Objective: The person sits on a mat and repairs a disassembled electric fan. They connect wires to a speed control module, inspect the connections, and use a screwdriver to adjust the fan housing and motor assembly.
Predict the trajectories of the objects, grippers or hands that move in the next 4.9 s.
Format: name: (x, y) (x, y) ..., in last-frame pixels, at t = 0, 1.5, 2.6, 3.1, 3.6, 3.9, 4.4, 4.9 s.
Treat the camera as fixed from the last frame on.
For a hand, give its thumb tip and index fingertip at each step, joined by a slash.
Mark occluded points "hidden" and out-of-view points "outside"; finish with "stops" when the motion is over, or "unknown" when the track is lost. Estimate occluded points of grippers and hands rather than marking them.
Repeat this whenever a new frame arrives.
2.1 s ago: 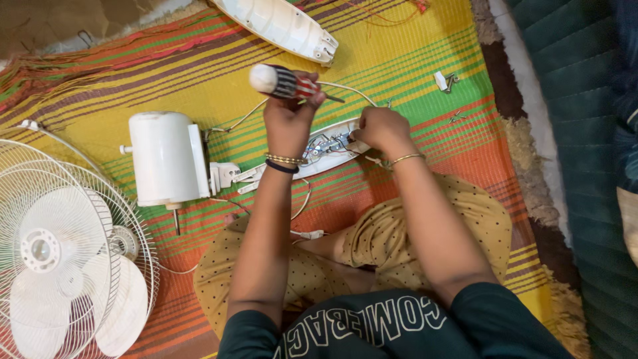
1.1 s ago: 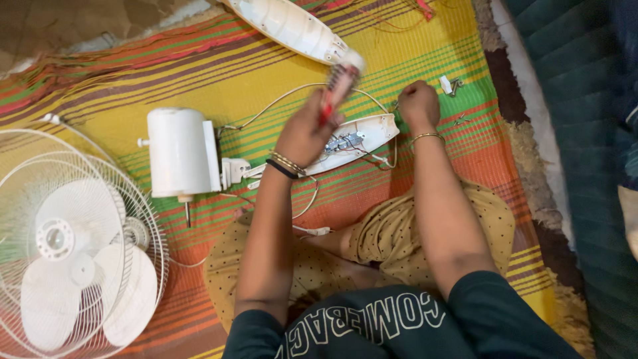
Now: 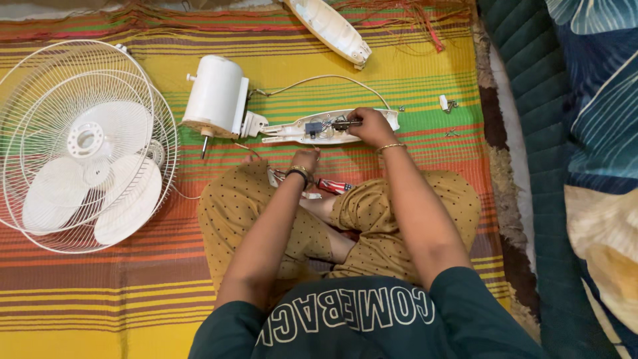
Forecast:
white fan housing with four button holes: (329, 129) (329, 129) (329, 129) (329, 129) (329, 129) (329, 129) (346, 135) (345, 109)
speed switch module with four white buttons: (344, 124) (347, 116) (343, 112) (329, 110) (332, 97) (315, 109) (310, 119) (297, 113)
small black capacitor: (313, 128) (316, 120) (294, 104) (285, 115) (314, 134) (314, 132) (314, 130) (302, 125)
left hand: (321, 145)/(319, 157) (311, 121)/(309, 114) (296, 105)/(285, 96) (278, 107)/(284, 106) (311, 98)/(319, 130) (312, 97)/(324, 110) (319, 110)/(320, 114) (300, 109)/(305, 111)
right hand: (351, 130)/(351, 119) (346, 125)/(348, 110) (342, 123)/(340, 108) (333, 122)/(332, 109) (345, 94)/(340, 89) (318, 125)/(310, 112) (383, 120)/(395, 112) (397, 90)/(401, 85)

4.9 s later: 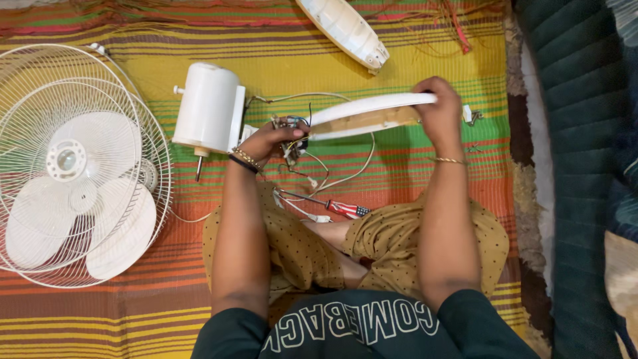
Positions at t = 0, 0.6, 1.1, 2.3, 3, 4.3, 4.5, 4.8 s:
white fan housing with four button holes: (349, 116) (448, 14) (424, 24) (256, 89) (331, 93) (373, 61) (419, 70) (400, 86)
speed switch module with four white buttons: (294, 135) (296, 122) (325, 110) stops
small black capacitor: (300, 146) (299, 130) (298, 121) hidden hidden hidden (305, 122) (310, 124)
left hand: (298, 131)/(304, 130) (292, 106)/(295, 113) (270, 105)/(272, 104) (303, 142)/(307, 99) (318, 116)/(316, 108) (275, 99)/(298, 106) (276, 103)/(292, 106) (305, 126)/(305, 125)
right hand: (412, 101)/(418, 95) (478, 70)/(475, 66) (455, 74)/(453, 71) (338, 135)/(332, 137) (359, 122)/(339, 120) (366, 106)/(388, 84) (397, 99)/(427, 88) (386, 115)/(424, 98)

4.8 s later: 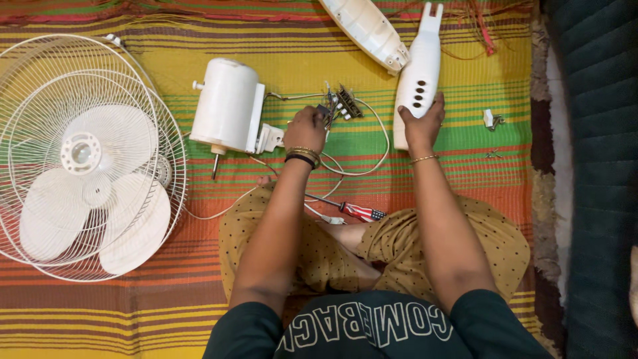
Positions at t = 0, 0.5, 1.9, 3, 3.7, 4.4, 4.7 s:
speed switch module with four white buttons: (346, 104) (345, 106) (313, 108) (308, 134) (340, 126) (392, 91) (382, 93)
small black capacitor: (323, 114) (317, 116) (285, 129) (293, 152) (319, 158) (324, 147) (325, 151)
white fan motor: (227, 105) (227, 105) (209, 104) (219, 102) stops
white power cord: (386, 135) (386, 135) (366, 113) (384, 120) stops
left hand: (318, 116)/(318, 115) (317, 134)/(309, 134) (276, 96)/(277, 115) (300, 112)/(287, 131) (303, 127)/(305, 135) (331, 119)/(332, 112) (341, 120)/(345, 114)
right hand: (401, 108)/(442, 93) (350, 127)/(358, 117) (358, 137)/(363, 140) (328, 146)/(316, 141) (343, 129)/(342, 112) (389, 106)/(401, 96) (378, 112)/(392, 100)

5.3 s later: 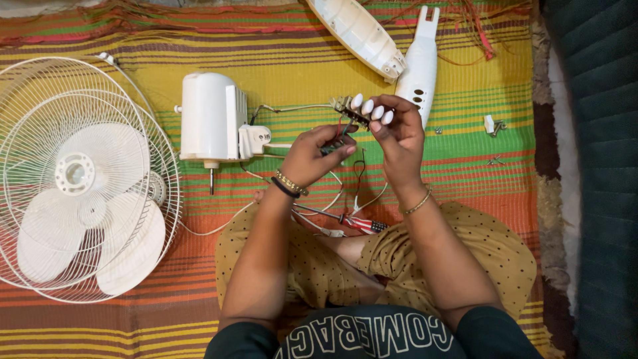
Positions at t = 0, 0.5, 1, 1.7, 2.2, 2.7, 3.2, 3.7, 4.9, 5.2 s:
speed switch module with four white buttons: (365, 111) (351, 124) (305, 101) (265, 107) (266, 107) (269, 108) (277, 109) (293, 111) (281, 115) (295, 113)
white power cord: (381, 193) (381, 193) (376, 131) (379, 132) (377, 129) (376, 129) (364, 116) (355, 113) stops
left hand: (351, 149)/(350, 132) (361, 145)/(359, 140) (322, 119)/(333, 111) (302, 115)/(308, 103) (319, 122)/(311, 102) (320, 123)/(315, 102) (326, 125)/(321, 105) (343, 137)/(337, 113) (315, 116)/(323, 116) (334, 125)/(339, 123)
right hand: (374, 124)/(385, 101) (367, 134)/(370, 103) (363, 169)/(361, 159) (413, 107)/(417, 101) (437, 109)/(441, 93) (420, 115)/(427, 91) (382, 127)/(383, 113) (362, 132)/(357, 125) (351, 146)/(352, 130) (350, 142)/(350, 127)

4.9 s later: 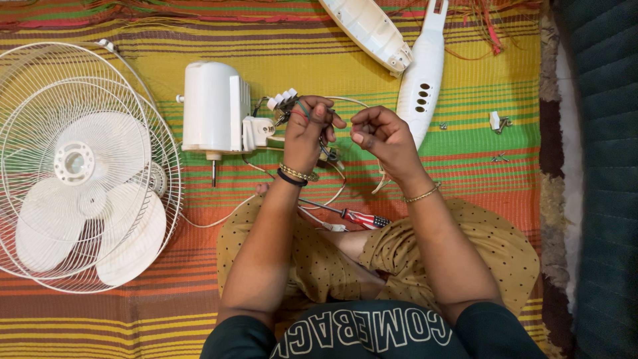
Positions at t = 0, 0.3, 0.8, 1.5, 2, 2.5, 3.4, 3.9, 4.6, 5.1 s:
speed switch module with four white buttons: (284, 104) (299, 102) (302, 102) (295, 101) (299, 101) (302, 101) (286, 100) (302, 102) (288, 106) (284, 104)
left hand: (320, 105)/(328, 105) (339, 114)/(344, 113) (345, 120)/(346, 113) (339, 116)/(342, 110) (343, 120)/(345, 111) (345, 123)/(348, 114) (337, 117)/(334, 100) (346, 129)/(346, 101) (343, 121)/(330, 93) (341, 121)/(327, 89)
right hand: (357, 137)/(358, 120) (355, 132)/(356, 117) (360, 121)/(357, 111) (365, 128)/(367, 122) (363, 130)/(364, 125) (362, 130)/(370, 120) (359, 132)/(366, 129) (359, 131)/(367, 131) (354, 124)/(360, 128) (352, 126)/(357, 123)

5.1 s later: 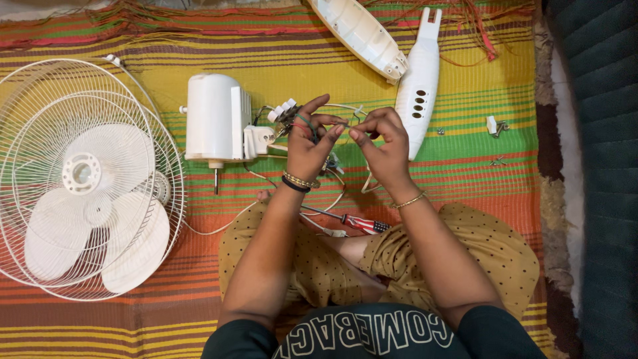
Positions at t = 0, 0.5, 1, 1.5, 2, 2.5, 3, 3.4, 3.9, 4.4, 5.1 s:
speed switch module with four white buttons: (284, 114) (326, 123) (370, 114) (379, 101) (381, 100) (379, 105) (381, 105) (383, 102) (372, 107) stops
white power cord: (359, 110) (356, 111) (387, 182) stops
left hand: (341, 129)/(326, 99) (364, 163)/(368, 137) (356, 160)/(357, 140) (346, 143)/(345, 115) (341, 137)/(340, 108) (320, 129)/(315, 100) (331, 128)/(335, 132) (337, 129)/(338, 126) (355, 134)/(352, 133) stops
right hand: (350, 134)/(356, 131) (387, 109)/(359, 111) (373, 120)/(378, 109) (378, 115)/(390, 100) (382, 115)/(394, 96) (378, 117)/(390, 105) (379, 118)/(393, 106) (383, 120)/(396, 100) (376, 127)/(387, 108) stops

